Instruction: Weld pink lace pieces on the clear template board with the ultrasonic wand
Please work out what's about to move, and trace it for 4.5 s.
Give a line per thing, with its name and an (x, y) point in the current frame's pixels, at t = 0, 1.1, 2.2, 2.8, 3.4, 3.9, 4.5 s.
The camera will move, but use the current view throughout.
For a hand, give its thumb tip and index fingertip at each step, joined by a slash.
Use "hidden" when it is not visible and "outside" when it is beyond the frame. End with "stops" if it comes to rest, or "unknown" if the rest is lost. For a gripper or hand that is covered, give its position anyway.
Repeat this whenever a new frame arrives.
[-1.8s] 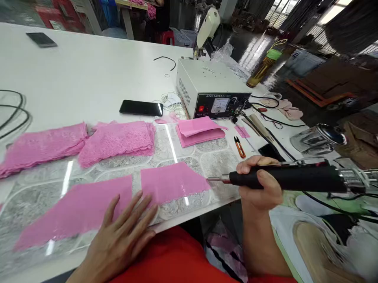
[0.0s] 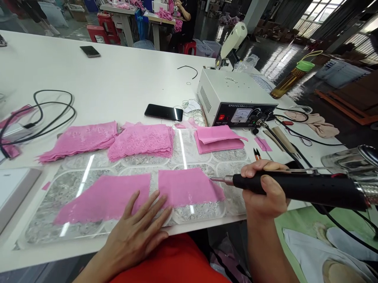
black ultrasonic welding wand: (298, 187) (281, 178) (249, 166) (233, 164) (222, 170) (212, 170) (210, 171)
left hand: (169, 231)/(173, 210) (169, 231)/(172, 210) (168, 234)/(169, 211) (166, 236)/(168, 212) (165, 238)/(164, 215) stops
right hand: (262, 178)/(265, 174) (247, 170)/(252, 166) (218, 160)/(224, 157) (204, 161)/(208, 155) (192, 167)/(195, 161) (178, 169)/(183, 162) (176, 171)/(181, 166)

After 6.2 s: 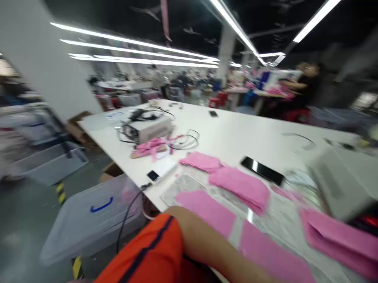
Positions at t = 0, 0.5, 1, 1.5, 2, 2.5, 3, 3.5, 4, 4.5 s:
pink lace panel with mesh lining: (273, 255) (244, 228) (223, 209) (212, 208) (205, 210) (206, 208) (203, 142) (200, 158) hidden hidden
pink lace panel with mesh lining: (208, 211) (208, 211) (208, 211) (208, 211) (199, 209) (201, 205) (203, 142) (199, 158) hidden hidden

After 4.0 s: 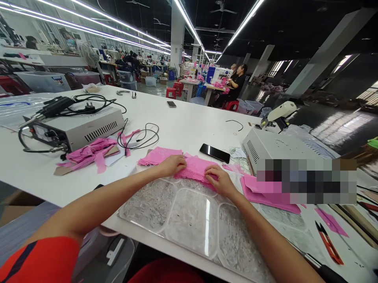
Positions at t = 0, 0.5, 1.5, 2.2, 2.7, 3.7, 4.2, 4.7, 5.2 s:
pink lace piece: (197, 167) (198, 165) (176, 207) stops
pink lace piece: hidden hidden (197, 168) (197, 169) (196, 169) (200, 170) (202, 166) (238, 199) (241, 227)
left hand: (184, 166)/(184, 170) (184, 163)/(184, 166) (179, 173)/(179, 177) (183, 176)/(179, 176) (179, 176)/(179, 179) (178, 173)/(180, 175) (206, 174)/(197, 174) (222, 198)/(222, 196) (212, 228)/(217, 230)
right hand: (207, 174)/(205, 177) (214, 173)/(207, 169) (199, 175)/(196, 174) (199, 175)/(196, 174) (198, 175)/(196, 174) (186, 172)/(185, 174) (205, 155)/(206, 158) (263, 201)/(263, 205) (273, 252)/(275, 254)

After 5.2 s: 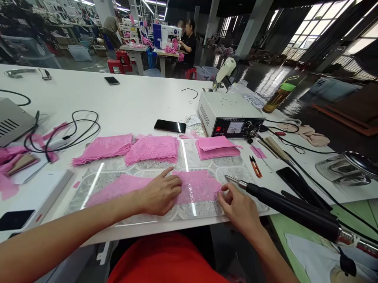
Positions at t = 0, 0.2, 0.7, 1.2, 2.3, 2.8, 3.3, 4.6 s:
plain pink mesh piece: hidden hidden (219, 143) (219, 144) (218, 143) (218, 142) (218, 143) (196, 171)
plain pink mesh piece: hidden hidden hidden hidden (218, 144) (218, 144) (218, 144) (196, 173)
left hand: (170, 199)/(175, 199) (170, 197)/(174, 198) (194, 160)/(195, 164) (210, 147)/(208, 144) (208, 139)/(206, 139) (209, 140)/(208, 139) (213, 141)/(211, 137) (179, 175)/(183, 182)
right hand: (220, 194)/(222, 194) (227, 191)/(228, 194) (219, 176)/(217, 180) (215, 165)/(213, 169) (215, 155)/(210, 147) (213, 154)/(209, 145) (214, 152)/(210, 141) (214, 173)/(209, 173)

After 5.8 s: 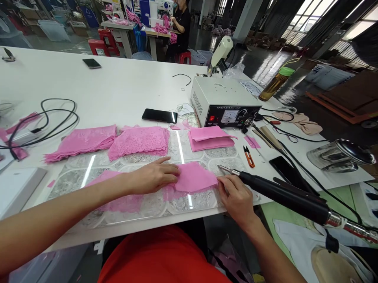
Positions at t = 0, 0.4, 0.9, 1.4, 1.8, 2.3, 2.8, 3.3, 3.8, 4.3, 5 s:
plain pink mesh piece: (194, 177) (196, 177) (193, 178) (185, 178) (175, 176) (104, 202) (117, 198) (111, 186) stops
plain pink mesh piece: (194, 178) (196, 179) (193, 179) (185, 182) (179, 186) (179, 186) (179, 186) (178, 180) (186, 179) (187, 178) (194, 174)
left hand: (170, 181)/(177, 187) (186, 194)/(186, 190) (179, 192)/(178, 193) (181, 180)/(183, 184) (166, 176)/(168, 181) (94, 170)/(104, 183) (103, 185)/(115, 177) (146, 192)/(152, 189) (165, 177)/(167, 180) (165, 182)/(172, 179) (188, 188)/(196, 174)
right hand: (220, 182)/(215, 178) (222, 185)/(217, 181) (222, 185)/(218, 180) (198, 186)/(198, 179) (186, 161)/(178, 159) (101, 183)/(87, 187) (144, 199)/(137, 196) (190, 188)/(185, 185) (180, 190)/(174, 187) (170, 194)/(165, 194) (222, 187)/(217, 178)

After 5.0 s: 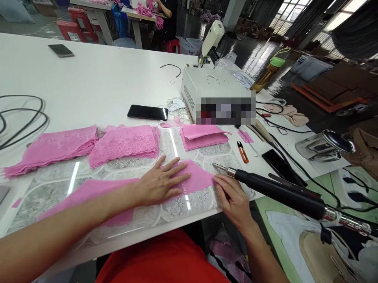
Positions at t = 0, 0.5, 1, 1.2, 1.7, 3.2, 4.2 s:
black ultrasonic welding wand: (281, 193) (281, 193) (281, 193) (281, 193) (277, 195) (305, 199) (270, 191)
left hand: (182, 192)/(191, 176) (184, 191)/(192, 173) (194, 193)/(204, 178) (195, 193)/(205, 179) unknown
right hand: (218, 188)/(212, 178) (221, 188)/(216, 178) (225, 188)/(221, 180) (224, 189)/(219, 181) (247, 186)/(262, 170) (285, 187)/(278, 180) (278, 197)/(277, 185)

